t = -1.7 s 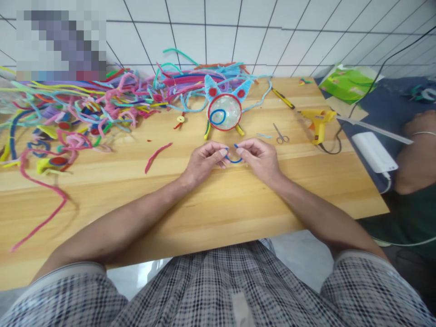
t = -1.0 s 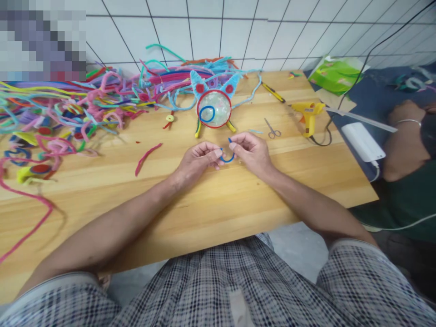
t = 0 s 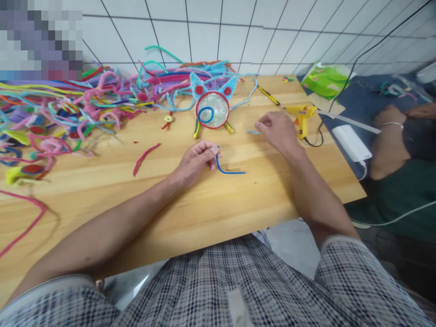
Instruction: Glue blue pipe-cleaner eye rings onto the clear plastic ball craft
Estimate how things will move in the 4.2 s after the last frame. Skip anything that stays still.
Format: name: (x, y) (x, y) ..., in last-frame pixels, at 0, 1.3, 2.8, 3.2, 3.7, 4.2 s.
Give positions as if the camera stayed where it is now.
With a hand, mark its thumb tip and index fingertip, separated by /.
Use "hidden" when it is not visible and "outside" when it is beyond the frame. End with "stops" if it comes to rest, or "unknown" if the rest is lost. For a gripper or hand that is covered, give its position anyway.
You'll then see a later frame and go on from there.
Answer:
short blue pipe cleaner: (224, 172) (219, 138) (221, 141) (222, 142) (223, 142) (223, 153)
small metal scissors: hidden (228, 151) (227, 154) (226, 154) (226, 155) (238, 135)
left hand: (224, 149)/(215, 152) (222, 150)/(219, 153) (225, 153)/(220, 159) (225, 152)/(220, 160) (225, 153)/(220, 160) (222, 148)/(215, 155)
right hand: (256, 123)/(256, 124) (222, 153)/(226, 158) (223, 157)/(226, 161) (221, 157)/(226, 163) (224, 157)/(227, 163) (234, 137)/(237, 143)

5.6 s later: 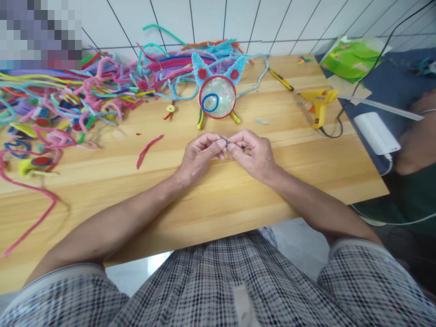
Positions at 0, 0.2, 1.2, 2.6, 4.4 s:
short blue pipe cleaner: (226, 141) (232, 136) (233, 138) (232, 157) (221, 142)
small metal scissors: (235, 145) (235, 148) (280, 115) stops
left hand: (228, 142)/(224, 144) (228, 143)/(223, 145) (220, 127)/(213, 134) (231, 141)/(222, 141) (227, 140)/(218, 140)
right hand: (225, 146)/(227, 148) (226, 147)/(226, 150) (234, 127)/(239, 131) (234, 144)/(230, 148) unknown

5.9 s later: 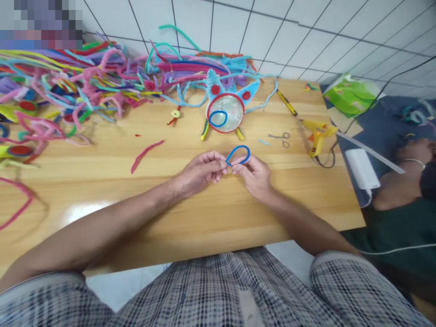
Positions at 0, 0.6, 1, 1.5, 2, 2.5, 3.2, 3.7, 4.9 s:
short blue pipe cleaner: (245, 148) (241, 144) (244, 147) (245, 151) (242, 149) (245, 154) (232, 174) (234, 175) (236, 176)
right hand: (231, 165)/(230, 166) (230, 168)/(232, 157) (235, 163)/(233, 162) (235, 166)/(234, 166) (236, 164)/(237, 156) (246, 156)/(237, 152) (230, 165)/(230, 168) (233, 160)/(235, 164) (306, 140)/(315, 137)

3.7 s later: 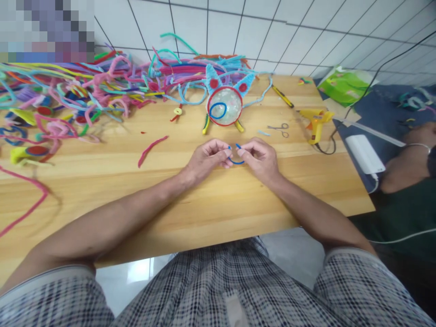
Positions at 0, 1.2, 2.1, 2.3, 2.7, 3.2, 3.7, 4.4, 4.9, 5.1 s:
short blue pipe cleaner: (237, 163) (239, 164) (239, 152) (244, 157) (242, 164) (230, 166) (210, 152) stops
yellow hot glue gun: (317, 119) (316, 119) (286, 111) (281, 118) (274, 124) (262, 127) (263, 129) (259, 142) stops
left hand: (237, 152)/(227, 152) (237, 153)/(228, 153) (234, 147)/(225, 149) (235, 147)/(226, 152) (242, 159)/(236, 156) (235, 148)/(231, 159) (232, 147)/(223, 151) (232, 144)/(223, 145) stops
right hand: (235, 149)/(237, 154) (306, 130)/(314, 126) (266, 123)/(270, 122) (257, 132)/(264, 130) (244, 141)/(252, 136) (232, 144)/(246, 137) (240, 141)/(247, 139) (245, 154)/(246, 156) (245, 153)/(249, 159) (245, 154)/(250, 158)

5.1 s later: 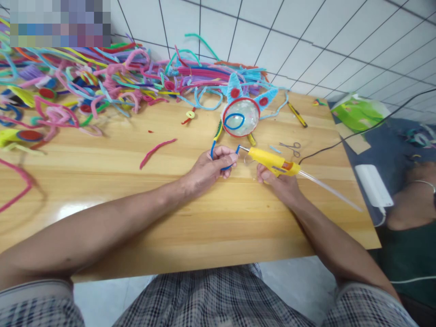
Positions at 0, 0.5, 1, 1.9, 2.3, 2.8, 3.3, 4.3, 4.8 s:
yellow hot glue gun: (272, 162) (272, 162) (272, 162) (273, 164) (272, 164) (272, 164) (272, 164) (273, 163) (338, 135)
right hand: (257, 171)/(260, 174) (255, 170)/(263, 178) (256, 170)/(264, 180) (254, 171)/(263, 179) (254, 172)/(264, 179) (255, 172)/(264, 181) (253, 171)/(264, 180) (254, 170)/(263, 180) (316, 143)/(303, 148)

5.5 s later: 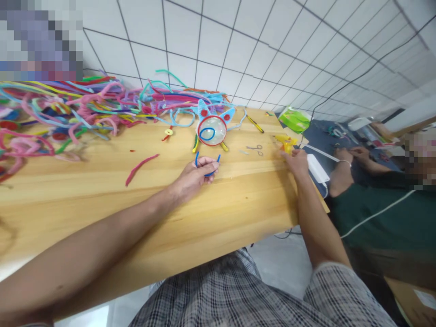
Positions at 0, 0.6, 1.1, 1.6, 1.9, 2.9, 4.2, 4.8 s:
short blue pipe cleaner: (206, 174) (208, 172) (219, 166) (220, 171) (219, 175) (218, 176) (217, 180) (217, 180)
left hand: (227, 166)/(217, 167) (225, 162)/(218, 165) (222, 161)/(214, 159) (219, 157)/(212, 161) (224, 160)/(213, 163) (225, 162)/(213, 166) (222, 166)/(214, 166) (217, 169)/(213, 167)
right hand: (280, 152)/(286, 153) (214, 159)/(220, 161) (224, 150)/(229, 156) (219, 156)/(225, 159) (217, 159)/(221, 161) (219, 165)/(220, 167) (219, 167)/(219, 169) (219, 168)/(218, 170)

